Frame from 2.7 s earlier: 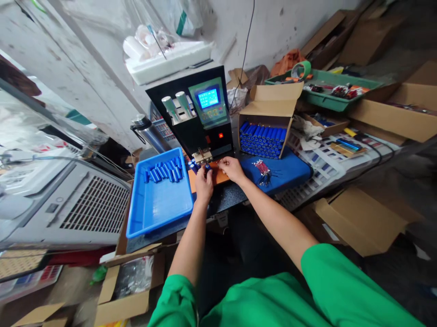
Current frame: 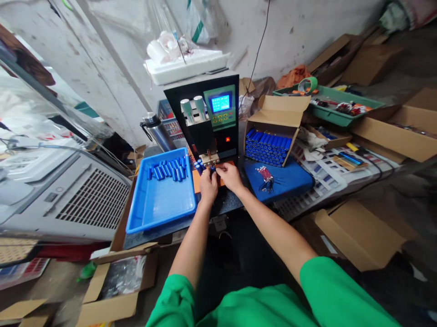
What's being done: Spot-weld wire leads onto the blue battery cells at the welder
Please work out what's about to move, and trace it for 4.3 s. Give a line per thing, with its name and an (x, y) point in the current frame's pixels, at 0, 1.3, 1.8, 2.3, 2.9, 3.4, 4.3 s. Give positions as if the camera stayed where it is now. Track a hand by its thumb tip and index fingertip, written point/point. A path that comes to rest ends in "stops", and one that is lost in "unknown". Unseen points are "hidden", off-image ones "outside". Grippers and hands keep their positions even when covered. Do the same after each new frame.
blue battery cell: (212, 170) (249, 133) hidden hidden hidden hidden hidden
thin wire lead with connector: hidden hidden hidden hidden hidden (261, 167) (223, 185)
left hand: (213, 171)/(215, 168) (219, 174)/(219, 171) (221, 174)/(221, 171) (222, 173)/(222, 169) (222, 173)/(222, 169) (224, 175)/(223, 171) (223, 185)/(222, 190)
right hand: (217, 168)/(216, 170) (247, 134)/(248, 134) (265, 148)/(262, 143) (266, 165)/(265, 167) (268, 162)/(268, 167) (261, 157)/(265, 162) (223, 185)/(225, 186)

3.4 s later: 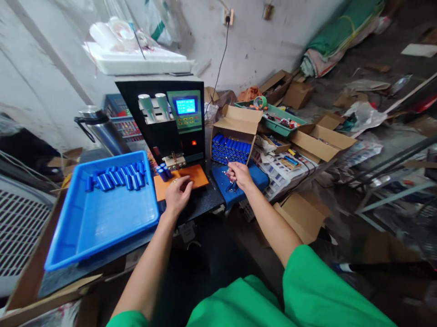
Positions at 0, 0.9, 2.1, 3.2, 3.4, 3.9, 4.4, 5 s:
blue battery cell: (165, 176) (165, 176) (171, 185) (178, 177) (179, 177) (179, 179) (179, 179) (183, 180)
thin wire lead with connector: (227, 173) (191, 193) (198, 189) (183, 173) (183, 173) (183, 173) (184, 174) (188, 176)
left hand: (192, 182)/(191, 179) (191, 193)/(190, 199) (177, 183)/(174, 183) (183, 181)/(183, 176) (183, 180)/(183, 176) (183, 181)/(182, 175) (183, 180)/(183, 177) (178, 187)/(179, 184)
right hand: (227, 163)/(231, 168) (192, 193)/(194, 194) (198, 186)/(200, 189) (183, 171)/(184, 175) (183, 172)/(184, 175) (182, 171)/(184, 175) (186, 176)/(188, 181) (188, 174)/(192, 181)

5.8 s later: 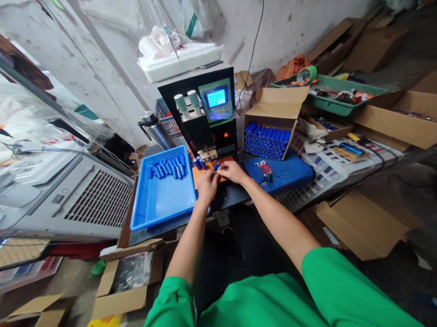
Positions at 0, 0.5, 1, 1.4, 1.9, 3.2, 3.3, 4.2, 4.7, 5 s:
thin wire lead with connector: (217, 173) (217, 171) (223, 164) (220, 163) (219, 161) (215, 163) (215, 163) (215, 161) (217, 162) hidden
left hand: (217, 174)/(218, 175) (214, 172)/(215, 168) (215, 170)/(214, 166) (213, 167)/(210, 162) (217, 167)/(215, 164) (214, 168)/(214, 162) (214, 168)/(213, 163) (215, 168)/(213, 163) (215, 169)/(215, 166) (217, 170)/(216, 166)
right hand: (217, 171)/(219, 172) (218, 169)/(220, 171) (224, 160)/(227, 164) (224, 159)/(227, 164) (221, 159)/(224, 164) (212, 160)/(215, 165) (212, 160)/(215, 165) (213, 160)/(216, 165) (215, 162)/(216, 166) (219, 166)/(219, 161)

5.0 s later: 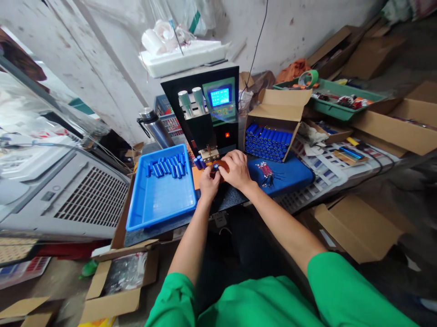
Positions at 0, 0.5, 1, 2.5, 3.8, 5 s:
blue battery cell: (215, 169) (230, 158) (256, 127) hidden hidden hidden
blue battery cell: hidden hidden hidden (199, 163) (199, 163) (205, 170)
thin wire lead with connector: hidden hidden hidden (260, 162) (232, 178) (228, 172)
left hand: (218, 171)/(217, 166) (220, 169)/(218, 163) (220, 169)/(219, 166) (222, 168)/(220, 166) (231, 179)/(231, 179) (208, 170)/(207, 168)
right hand: (221, 166)/(220, 161) (229, 158)/(228, 158) (254, 127)/(254, 124) (261, 157)/(260, 159) (232, 165)/(232, 167) (227, 169)/(228, 172)

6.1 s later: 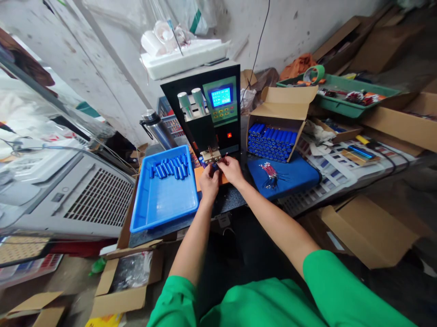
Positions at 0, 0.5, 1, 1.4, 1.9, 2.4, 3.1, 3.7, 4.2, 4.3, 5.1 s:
thin wire lead with connector: (218, 163) (218, 163) (218, 162) (219, 164) (222, 169) (224, 174) (221, 175) (227, 171) (223, 171) (223, 171) (221, 163)
right hand: (218, 162)/(218, 164) (217, 161)/(218, 164) (217, 162)/(217, 163) (220, 164)/(223, 172) (219, 159)/(222, 169) (220, 160)/(224, 169) (220, 175)/(222, 175) (226, 168)/(227, 170) (224, 169)/(225, 171) (223, 169)/(225, 171) (222, 161)/(223, 164)

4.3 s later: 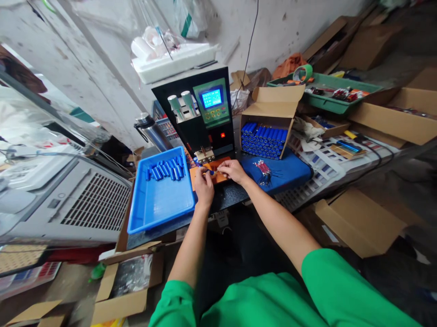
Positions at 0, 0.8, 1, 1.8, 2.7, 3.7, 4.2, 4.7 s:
blue battery cell: (210, 173) (209, 168) (209, 168) (209, 168) (208, 168) (212, 169) (229, 153) (253, 130)
thin wire lead with connector: (217, 171) (215, 163) (213, 163) (213, 163) (212, 163) hidden hidden hidden
right hand: (217, 169)/(219, 170) (216, 161)/(217, 164) (214, 161)/(216, 165) (211, 161)/(211, 165) (211, 162)/(213, 166) (218, 167)/(218, 164) (227, 154)/(226, 151) (252, 129)/(251, 126)

